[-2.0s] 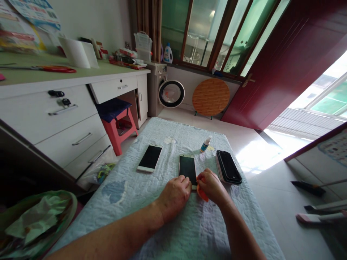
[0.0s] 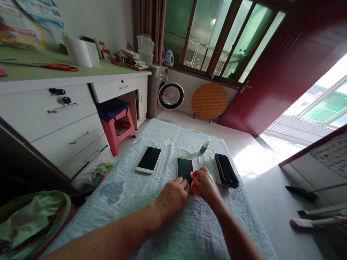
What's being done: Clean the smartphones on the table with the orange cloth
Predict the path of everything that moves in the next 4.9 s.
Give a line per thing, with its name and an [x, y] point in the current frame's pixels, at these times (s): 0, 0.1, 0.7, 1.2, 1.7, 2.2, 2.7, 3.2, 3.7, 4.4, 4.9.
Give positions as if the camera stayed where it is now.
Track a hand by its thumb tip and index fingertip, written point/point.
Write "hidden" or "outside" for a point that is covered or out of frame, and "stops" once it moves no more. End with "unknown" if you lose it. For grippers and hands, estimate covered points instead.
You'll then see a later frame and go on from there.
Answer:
orange cloth: [195, 187] [193, 182] [191, 160] [177, 156] [175, 173] [177, 169] [184, 163] [180, 159] [179, 162] [182, 157] [183, 156]
right hand: [195, 175]/[193, 178] [194, 172]/[191, 175] [191, 158]/[189, 158] [179, 157]/[176, 159] [178, 173]/[175, 178] [180, 170]/[175, 172] [186, 163]/[182, 165] [182, 160]/[178, 162] [181, 161]/[178, 164] [183, 159]/[180, 160] [182, 160]/[181, 160]

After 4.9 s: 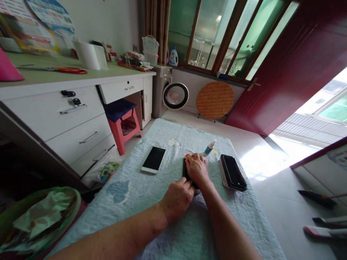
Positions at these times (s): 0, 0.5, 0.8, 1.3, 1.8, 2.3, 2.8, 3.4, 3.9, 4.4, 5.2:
orange cloth: [188, 157] [188, 157] [185, 159] [190, 158] [193, 161] [187, 160] [190, 155] [185, 165] [187, 157] [184, 160] [193, 161]
right hand: [187, 161]/[186, 160] [187, 161]/[185, 161] [186, 162]/[183, 163] [189, 163]/[188, 162] [191, 163]/[193, 164] [189, 164]/[185, 163] [188, 163]/[186, 161] [188, 167]/[183, 166] [187, 166]/[181, 163] [186, 167]/[180, 166] [192, 164]/[191, 166]

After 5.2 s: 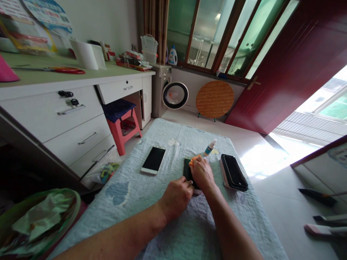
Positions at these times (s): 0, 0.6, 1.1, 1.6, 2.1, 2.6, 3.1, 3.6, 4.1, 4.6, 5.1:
orange cloth: [193, 161] [184, 164] [188, 157] [190, 172] [196, 163] [195, 169] [200, 184] [195, 175] [192, 171] stops
right hand: [192, 164]/[192, 166] [186, 168]/[181, 170] [185, 164]/[180, 165] [194, 181]/[187, 185] [196, 170]/[190, 166] [198, 176]/[191, 177] [200, 179]/[200, 176] [201, 174]/[197, 176] [197, 173]/[192, 173] stops

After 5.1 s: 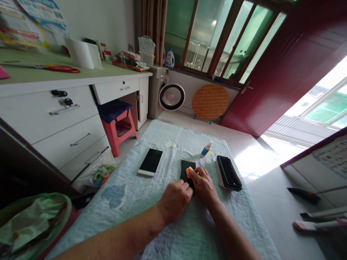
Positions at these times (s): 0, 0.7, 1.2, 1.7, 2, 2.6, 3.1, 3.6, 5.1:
orange cloth: [190, 173] [186, 161] [190, 160] [192, 178] [193, 188] [190, 161] [191, 188] [183, 186] [197, 189]
left hand: [188, 193]/[188, 197] [189, 194]/[189, 199] [188, 194]/[188, 198] [189, 192]/[189, 195] [190, 192]/[189, 195] [187, 191]/[186, 196] [186, 192]/[187, 174] [187, 195]/[186, 178] [189, 196]/[187, 179]
right hand: [193, 176]/[187, 175] [188, 161]/[184, 164] [193, 161]/[189, 164] [194, 182]/[190, 186] [196, 194]/[191, 199] [192, 161]/[189, 165] [193, 190]/[192, 197] [183, 190]/[185, 198] [200, 190]/[197, 199]

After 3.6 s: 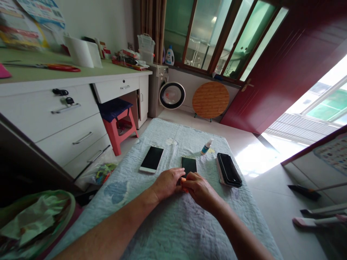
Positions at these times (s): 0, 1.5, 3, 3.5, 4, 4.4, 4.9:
orange cloth: [184, 183] [197, 186] [191, 177] [201, 172] [196, 172] [194, 173] [192, 172]
smartphone with pale gold back: [189, 173] [189, 173] [186, 166] [192, 171] [184, 170] [186, 173] [186, 174]
left hand: [188, 191]/[187, 175] [189, 192]/[188, 175] [190, 180]/[187, 168] [190, 181]/[192, 174] [182, 177]/[182, 163] [183, 191]/[182, 170] [185, 192]/[179, 175]
right hand: [184, 186]/[186, 194] [201, 187]/[198, 195] [195, 179]/[192, 177] [198, 172]/[195, 171] [197, 172]/[194, 171] [196, 173]/[192, 172] [195, 174]/[190, 173]

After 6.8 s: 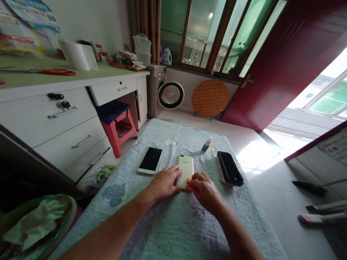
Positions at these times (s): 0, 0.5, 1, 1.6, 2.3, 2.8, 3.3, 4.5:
orange cloth: [189, 183] [178, 183] [191, 183] [189, 180] [192, 163] [192, 185] [190, 158] [183, 156]
right hand: [191, 184]/[188, 191] [178, 186]/[176, 191] [193, 183]/[191, 189] [190, 179]/[188, 186] [194, 164]/[190, 166] [192, 184]/[192, 192] [192, 158]/[189, 161] [184, 155]/[183, 158]

